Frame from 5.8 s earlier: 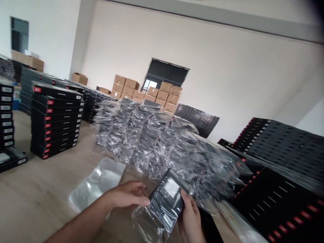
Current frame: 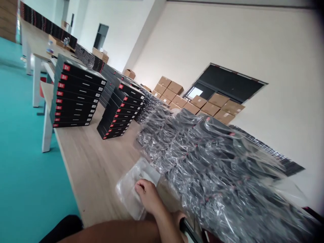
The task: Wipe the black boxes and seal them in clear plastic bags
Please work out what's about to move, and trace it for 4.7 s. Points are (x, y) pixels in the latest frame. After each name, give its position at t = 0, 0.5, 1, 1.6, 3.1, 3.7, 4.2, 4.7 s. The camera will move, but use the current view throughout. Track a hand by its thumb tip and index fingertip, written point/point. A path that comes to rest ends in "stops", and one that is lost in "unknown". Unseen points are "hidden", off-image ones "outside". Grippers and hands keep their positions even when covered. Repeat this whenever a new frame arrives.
clear plastic bag: (137, 187) (224, 230) (198, 224) (191, 218) (199, 232) (198, 226) (200, 229) (198, 224)
right hand: (138, 185)/(136, 191) outside/(241, 241) (202, 240)/(195, 235) (201, 242)/outside (207, 242)/(199, 236) outside/(208, 242) (211, 242)/outside outside/(205, 233)

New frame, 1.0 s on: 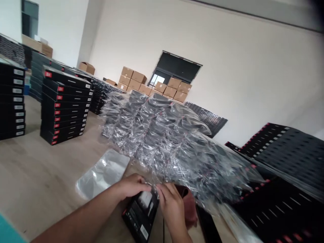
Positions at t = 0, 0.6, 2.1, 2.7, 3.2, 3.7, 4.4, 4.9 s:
black product box: (150, 207) (142, 209) (141, 215) (143, 213) (143, 215) (144, 211) (144, 201) (144, 199)
clear plastic bag: (156, 178) (153, 178) (158, 184) (157, 180) (158, 181) (157, 178) (155, 171) (155, 169)
right hand: (159, 188)/(156, 188) (160, 190)/(160, 193) (165, 188)/(161, 187) (167, 188)/(166, 188) (166, 186)/(166, 189) (167, 188)/(164, 182) (166, 191)/(165, 192) (166, 188)/(165, 189)

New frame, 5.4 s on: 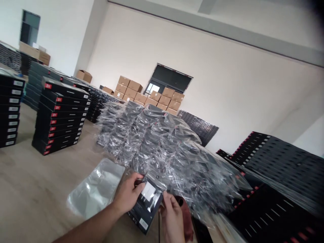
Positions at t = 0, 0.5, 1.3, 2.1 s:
black product box: (145, 204) (148, 205) (150, 205) (163, 178)
clear plastic bag: (153, 178) (154, 190) (153, 196) (161, 185)
left hand: (143, 183)/(145, 178) (132, 222)/(133, 206) (137, 219)/(140, 205) (157, 197)/(157, 194)
right hand: (164, 193)/(162, 195) (150, 226)/(148, 205) (161, 201)/(160, 192) (158, 211)/(157, 199)

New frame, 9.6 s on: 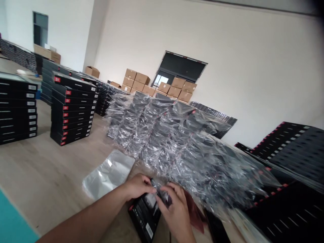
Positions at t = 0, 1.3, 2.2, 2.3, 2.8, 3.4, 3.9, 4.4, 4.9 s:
black product box: (146, 214) (143, 213) (143, 212) (143, 212) (149, 208) (147, 215) (148, 214) (147, 208) (146, 205)
clear plastic bag: (164, 187) (169, 183) (165, 179) (163, 180) (189, 183) (162, 183) (162, 179) (159, 176) (159, 174)
left hand: (157, 190)/(152, 191) (154, 199)/(154, 196) (154, 190)/(152, 192) (153, 190)/(152, 192) (151, 191)/(153, 171) (153, 202)/(153, 186) (155, 198)/(159, 187) (151, 187)/(156, 179) (150, 183)/(154, 178)
right hand: (161, 194)/(162, 190) (175, 191)/(172, 187) (174, 188)/(174, 184) (168, 189)/(172, 182) (208, 196)/(208, 193) (170, 191)/(167, 190) (169, 190)/(165, 191) (175, 192)/(172, 189) (172, 191)/(172, 193)

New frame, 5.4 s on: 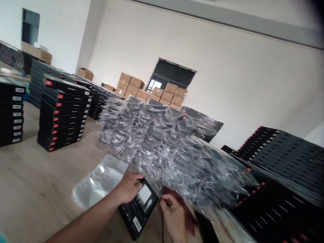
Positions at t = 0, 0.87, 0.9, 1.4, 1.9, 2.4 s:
black product box: (139, 207) (154, 199) (154, 198) (152, 199) (152, 196) (168, 199)
clear plastic bag: (153, 176) (164, 174) (164, 175) (160, 178) (155, 188) (163, 205)
left hand: (140, 183)/(144, 177) (150, 183)/(151, 178) (151, 184)/(151, 177) (147, 202)/(149, 188) (139, 209)/(141, 197) (150, 210)/(151, 182)
right hand: (162, 199)/(160, 201) (171, 192)/(172, 193) (171, 193)/(174, 192) (159, 202)/(159, 189) (153, 207)/(155, 191) (181, 191)/(179, 190)

